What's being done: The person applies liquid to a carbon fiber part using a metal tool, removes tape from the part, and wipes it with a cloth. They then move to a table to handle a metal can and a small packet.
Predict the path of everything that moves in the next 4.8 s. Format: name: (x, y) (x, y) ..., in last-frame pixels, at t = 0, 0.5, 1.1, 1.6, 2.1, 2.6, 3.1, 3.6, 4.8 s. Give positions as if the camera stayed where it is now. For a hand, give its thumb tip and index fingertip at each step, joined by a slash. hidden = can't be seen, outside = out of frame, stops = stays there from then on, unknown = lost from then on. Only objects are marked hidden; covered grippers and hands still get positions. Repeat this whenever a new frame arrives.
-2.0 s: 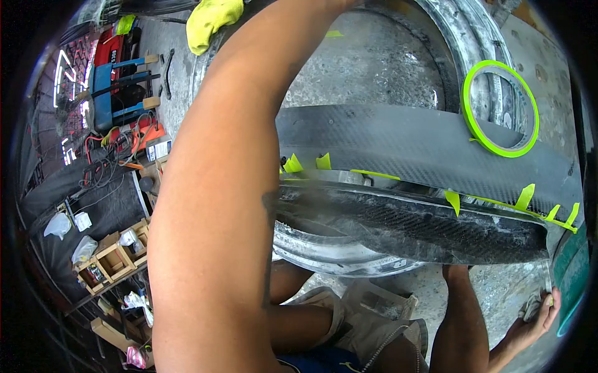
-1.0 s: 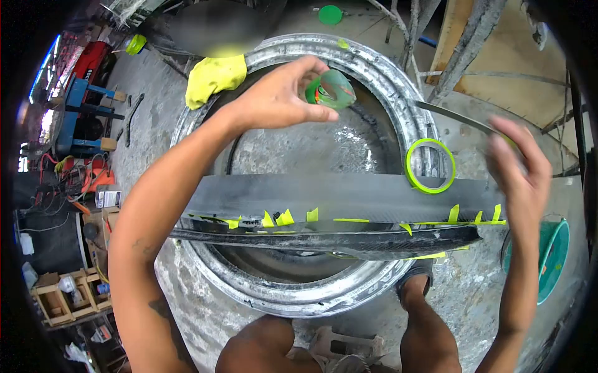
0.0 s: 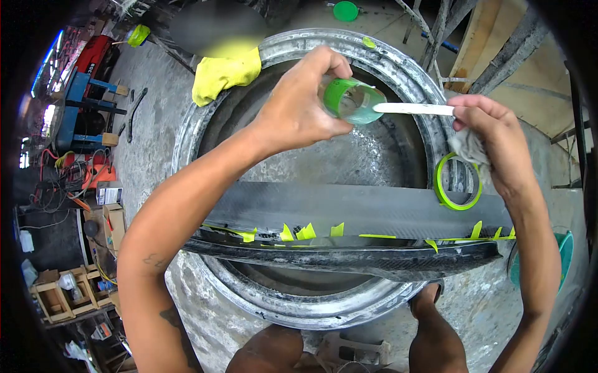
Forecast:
green cut-off plastic bottle cup: (355, 101) (351, 95) (331, 113) (342, 119) (340, 124) (470, 48) hidden hidden hidden
thin flat metal blade tool: (416, 109) (500, 139) (538, 190) (545, 210) (548, 220) (545, 267) (543, 283) (540, 280) (573, 205)
small crumpled white rag: (469, 149) (521, 192) (540, 239) (541, 255) (541, 265) (534, 292) (528, 310) (525, 307) (563, 260)
left hand: (350, 117)/(341, 73) (352, 118)/(342, 69) (332, 128)/(331, 101) (331, 118)/(327, 93) (333, 133)/(331, 115) (456, 85)/(435, 31) unknown
right hand: (460, 110)/(449, 105) (527, 159)/(521, 149) (554, 213)/(553, 203) (558, 234)/(556, 224) (555, 245)/(556, 236) (550, 275)/(553, 266) (539, 301)/(541, 295) (537, 298)/(539, 292) unknown

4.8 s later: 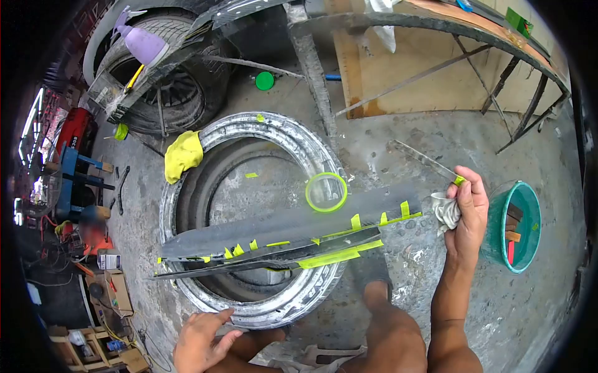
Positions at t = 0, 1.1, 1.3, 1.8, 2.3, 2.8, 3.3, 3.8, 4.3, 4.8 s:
thin flat metal blade tool: (428, 160) (430, 74) (450, 110) (439, 72) (459, 129) (436, 148) (139, 44) hidden hidden hidden
small crumpled white rag: (445, 211) hidden hidden (443, 106) (459, 151) (451, 197) (156, 57) (172, 106) hidden hidden
left hand: (238, 333)/(229, 313) (241, 338)/(229, 315) (239, 337)/(226, 314) (239, 336)/(227, 313) (234, 339)/(222, 317) (227, 350)/(216, 326) (210, 346)/(196, 327) (189, 307)/(186, 298) (144, 335)/(150, 336) (69, 259)/(84, 251)
right hand: (467, 182)/(458, 167) (444, 98)/(440, 92) (453, 126)/(453, 122) (449, 82)/(445, 86) (464, 129)/(460, 131) (461, 159)/(448, 162) (128, 54)/(155, 43) (168, 39)/(195, 20) unknown

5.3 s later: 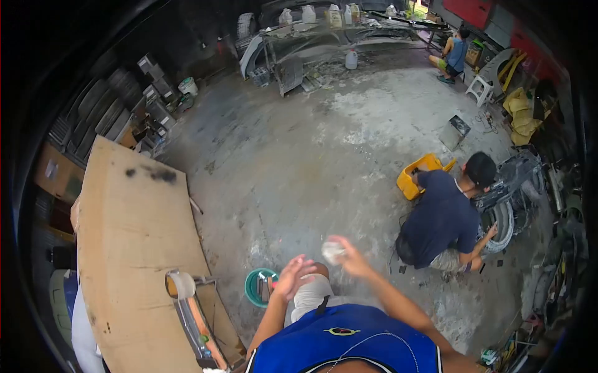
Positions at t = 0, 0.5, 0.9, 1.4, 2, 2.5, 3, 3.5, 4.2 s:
small crumpled white rag: (333, 251) (295, 164) (281, 114) (298, 76) (311, 50) (321, 52) (324, 14) (330, 10) (331, 15)
left hand: (296, 259)/(302, 257) (295, 159)/(301, 164) (277, 105)/(282, 110) (292, 126)/(289, 125) (311, 47)/(311, 51) (319, 49)/(319, 52) (326, 13)/(326, 15) (335, 10)/(330, 10) (331, 12)/(337, 18)
right hand: (336, 256)/(330, 237) (364, 170)/(363, 162) (468, 138)/(471, 140) (366, 63)/(367, 64) (389, 97)/(385, 108) (384, 42)/(385, 47) (347, 21)/(351, 18) (337, 16)/(340, 12) (339, 12)/(335, 9)

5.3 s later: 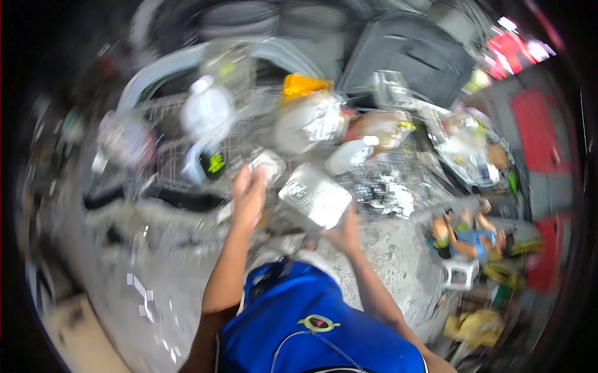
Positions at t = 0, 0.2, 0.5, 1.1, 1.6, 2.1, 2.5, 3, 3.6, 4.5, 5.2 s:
small crumpled white rag: (264, 169) (274, 179) (342, 193) (350, 198) (407, 207) (307, 176) (322, 195) (323, 196) (323, 196) hidden hidden
left hand: (261, 168)/(262, 162) (277, 165)/(283, 170) (353, 183)/(360, 189) (351, 159)/(358, 171) (374, 221)/(378, 212) (200, 248)/(207, 261) (221, 267)/(215, 275) (234, 345)/(230, 342) (229, 363)/(237, 361) outside outside
right hand: (319, 226)/(344, 191) (331, 231)/(365, 197) (352, 214)/(369, 188) (380, 218)/(384, 216) (393, 195)/(386, 197) (308, 204)/(313, 186) (344, 236)/(346, 220) (360, 317)/(362, 317) (337, 247)/(339, 250) (172, 285)/(176, 288) outside

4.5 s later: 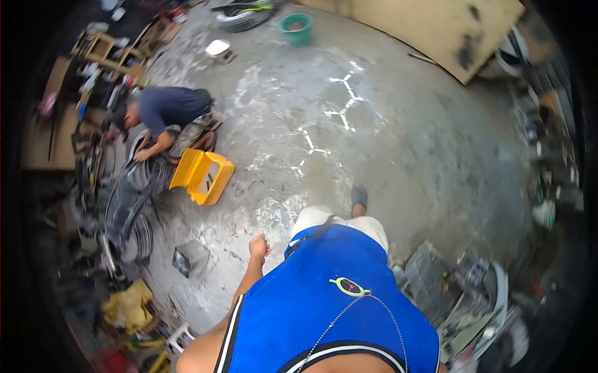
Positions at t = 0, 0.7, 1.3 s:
left hand: (261, 226)/(265, 236) (236, 137)/(242, 143) (209, 75)/(212, 80)
right hand: (410, 288)/(405, 290) (359, 89)/(362, 91) (280, 10)/(281, 13)

